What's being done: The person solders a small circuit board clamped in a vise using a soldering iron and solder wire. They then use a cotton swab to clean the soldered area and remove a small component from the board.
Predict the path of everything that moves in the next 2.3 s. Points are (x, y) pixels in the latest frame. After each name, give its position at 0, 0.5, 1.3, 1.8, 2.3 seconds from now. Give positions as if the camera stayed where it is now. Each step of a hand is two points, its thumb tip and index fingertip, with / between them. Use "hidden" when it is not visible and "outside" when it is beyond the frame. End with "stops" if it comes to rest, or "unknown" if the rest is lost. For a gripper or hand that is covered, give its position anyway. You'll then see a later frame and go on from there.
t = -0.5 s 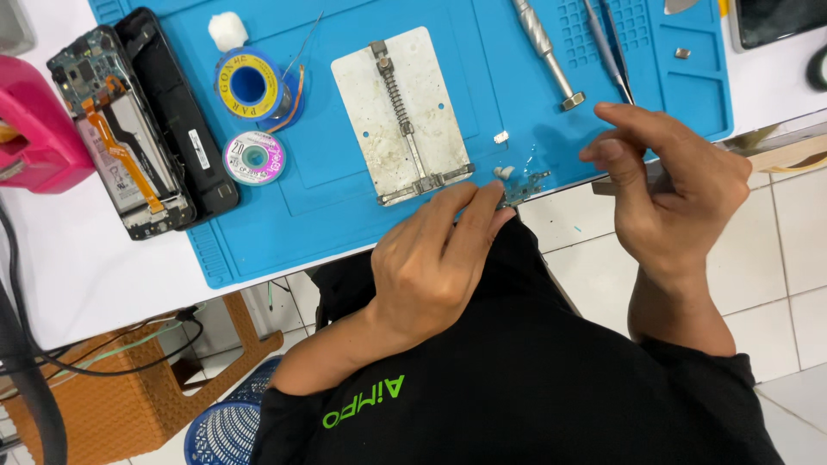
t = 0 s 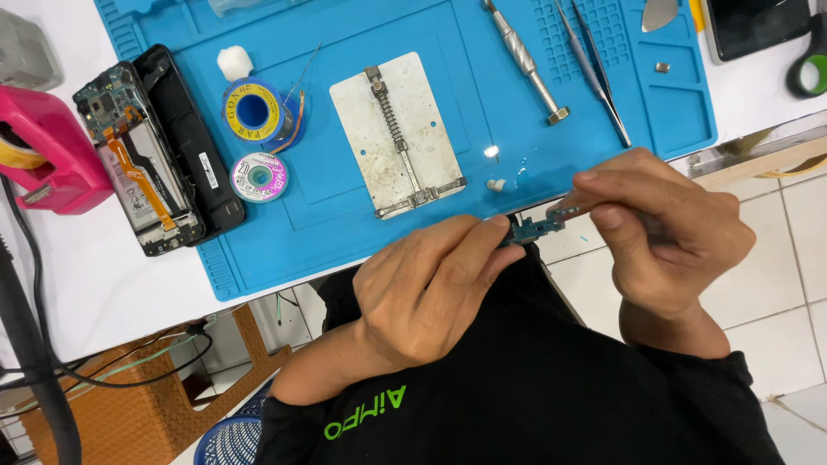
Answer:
small teal circuit board: (538, 227) (533, 243) (431, 182) (411, 172) (399, 174)
left hand: (522, 247)/(502, 222) (494, 251)/(500, 252) (419, 196)/(421, 175) (399, 189)/(394, 184) (391, 198)/(394, 161)
right hand: (594, 203)/(584, 177) (571, 245)/(563, 224) (536, 135)/(530, 145) (488, 151)/(488, 148) (494, 152)/(504, 157)

